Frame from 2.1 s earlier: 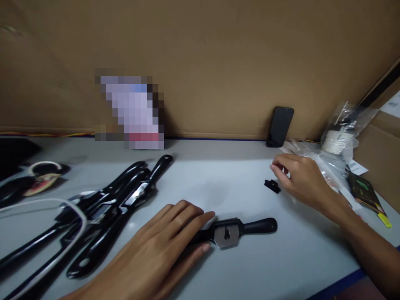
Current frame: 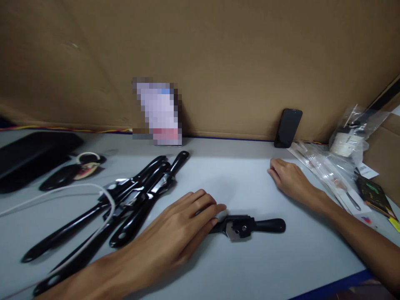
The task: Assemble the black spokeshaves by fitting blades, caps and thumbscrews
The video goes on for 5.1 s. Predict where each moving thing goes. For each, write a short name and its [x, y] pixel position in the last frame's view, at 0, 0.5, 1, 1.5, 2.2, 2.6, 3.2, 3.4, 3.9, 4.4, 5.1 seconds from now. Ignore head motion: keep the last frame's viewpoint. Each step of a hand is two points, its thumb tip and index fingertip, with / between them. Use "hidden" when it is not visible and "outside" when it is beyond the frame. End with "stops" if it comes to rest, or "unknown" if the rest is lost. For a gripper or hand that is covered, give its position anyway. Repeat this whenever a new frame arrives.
black spokeshave with steel blade: [236, 226] [236, 225] [235, 226] [236, 228] [230, 224] [232, 226] [231, 219] stops
small black spokeshave cap: [242, 227] [242, 227] [242, 227] [242, 227] [238, 231] [236, 233] [236, 227] [235, 225] [235, 220] hidden hidden
small silver thumbscrew: [275, 180] [249, 215] [244, 221] hidden hidden hidden hidden hidden hidden hidden hidden
left hand: [213, 214]/[228, 214] [212, 215]/[226, 217] [217, 225]/[225, 223] [219, 228]/[217, 238] [220, 226]/[216, 238] [220, 224]/[220, 232] [226, 231]/[230, 217] [236, 237]/[230, 207] [233, 227]/[230, 212] [231, 233]/[231, 212] [241, 242]/[227, 217]
right hand: [270, 170]/[270, 173] [251, 206]/[250, 217] [246, 211]/[246, 224] [245, 228]/[243, 243] [235, 240]/[237, 243] [236, 226]/[237, 237] [238, 228]/[237, 233] [237, 221]/[235, 227] [244, 215]/[245, 225] [244, 218]/[238, 229] [241, 220]/[236, 229]

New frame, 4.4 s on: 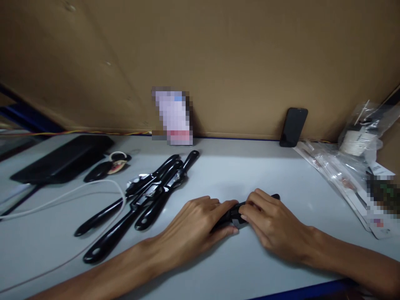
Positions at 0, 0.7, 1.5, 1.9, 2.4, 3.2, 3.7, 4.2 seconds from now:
black spokeshave with steel blade: [236, 213] [237, 212] [235, 215] [233, 217] [235, 219] [233, 221] [234, 220] [237, 218]
left hand: [236, 226]/[237, 207] [245, 236]/[232, 212] [237, 223]/[240, 202] [239, 228]/[232, 214] [242, 231]/[235, 218] [242, 233]/[238, 214] [241, 232]/[238, 214] [237, 229]/[239, 210]
right hand: [248, 212]/[242, 223] [244, 214]/[241, 223] [243, 215]/[237, 227] [242, 225]/[239, 232] [243, 218]/[243, 226] [237, 218]/[232, 227] [237, 215]/[243, 230] [240, 222]/[246, 228]

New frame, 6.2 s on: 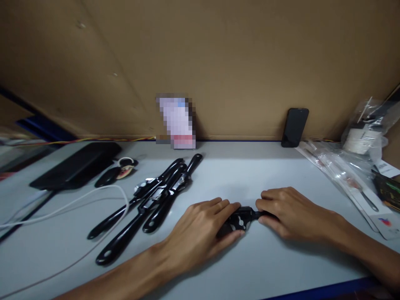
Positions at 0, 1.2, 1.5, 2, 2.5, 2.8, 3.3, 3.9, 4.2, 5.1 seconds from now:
right hand: [261, 218]/[262, 220] [248, 222]/[239, 232] [236, 220]/[239, 224] [236, 225]/[237, 226] [244, 224]/[230, 225] [250, 218]/[238, 230] [247, 219]/[229, 224] [241, 220]/[237, 228] [242, 222]/[236, 227] [236, 229]/[232, 226]

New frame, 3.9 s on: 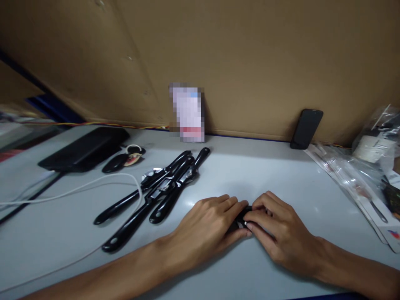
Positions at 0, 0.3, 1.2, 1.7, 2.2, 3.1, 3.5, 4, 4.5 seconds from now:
left hand: [249, 230]/[244, 215] [248, 232]/[244, 212] [249, 230]/[244, 214] [246, 231]/[245, 211] [249, 229]/[242, 217] [247, 227]/[240, 219] [246, 231]/[242, 214] [246, 231]/[242, 215] [245, 234]/[246, 206]
right hand: [250, 219]/[244, 227] [250, 222]/[243, 226] [243, 228]/[240, 224] [246, 225]/[237, 225] [247, 223]/[244, 228] [243, 218]/[251, 228] [252, 221]/[240, 216] [244, 225]/[256, 230] [265, 209]/[258, 215]

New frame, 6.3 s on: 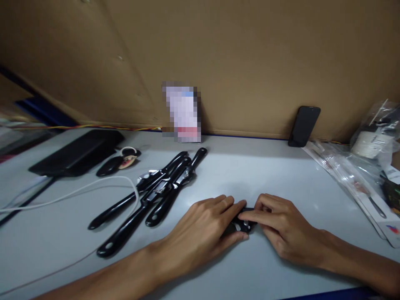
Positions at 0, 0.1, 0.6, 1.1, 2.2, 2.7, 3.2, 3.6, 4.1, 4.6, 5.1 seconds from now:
right hand: [259, 218]/[237, 224] [259, 218]/[243, 226] [261, 218]/[247, 228] [261, 221]/[243, 234] [256, 224]/[239, 229] [257, 225]/[243, 238] [242, 220]/[249, 226] [244, 222]/[249, 226] [246, 218]/[251, 217] [245, 217]/[251, 217] [242, 215]/[252, 221]

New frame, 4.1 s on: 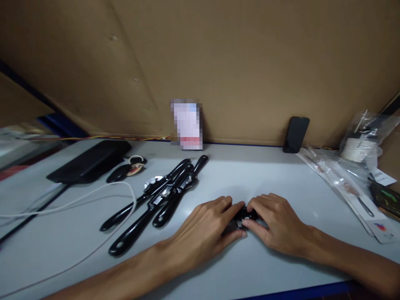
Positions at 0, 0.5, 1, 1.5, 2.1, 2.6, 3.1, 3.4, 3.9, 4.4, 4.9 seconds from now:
black spokeshave with steel blade: [244, 217] [244, 217] [245, 216] [247, 216] [248, 216] [246, 212] [245, 199] [245, 199] [245, 199] [246, 203] [246, 203]
small black spokeshave cap: [244, 218] [244, 218] [246, 219] [248, 219] [249, 219] [248, 213] [247, 202] [247, 201] [246, 201] [247, 205] [247, 205]
small silver thumbscrew: [247, 220] [246, 220] [249, 220] [251, 220] [251, 220] [249, 213] [248, 202] [248, 201] [247, 202] stops
left hand: [242, 228]/[243, 211] [243, 227]/[244, 211] [238, 227]/[246, 208] [238, 227]/[246, 214] [238, 227]/[246, 215] [236, 223]/[244, 206] [228, 211]/[242, 195] [225, 209]/[241, 193] [223, 206]/[240, 186] [224, 207]/[239, 183] [223, 207]/[238, 183]
right hand: [244, 219]/[249, 218] [243, 219]/[248, 218] [241, 217]/[250, 223] [247, 218]/[250, 220] [248, 218]/[251, 224] [254, 215]/[250, 209] [257, 194]/[252, 186] [261, 194]/[265, 197] [259, 202]/[262, 206] [264, 209]/[240, 189] [256, 204]/[261, 210]

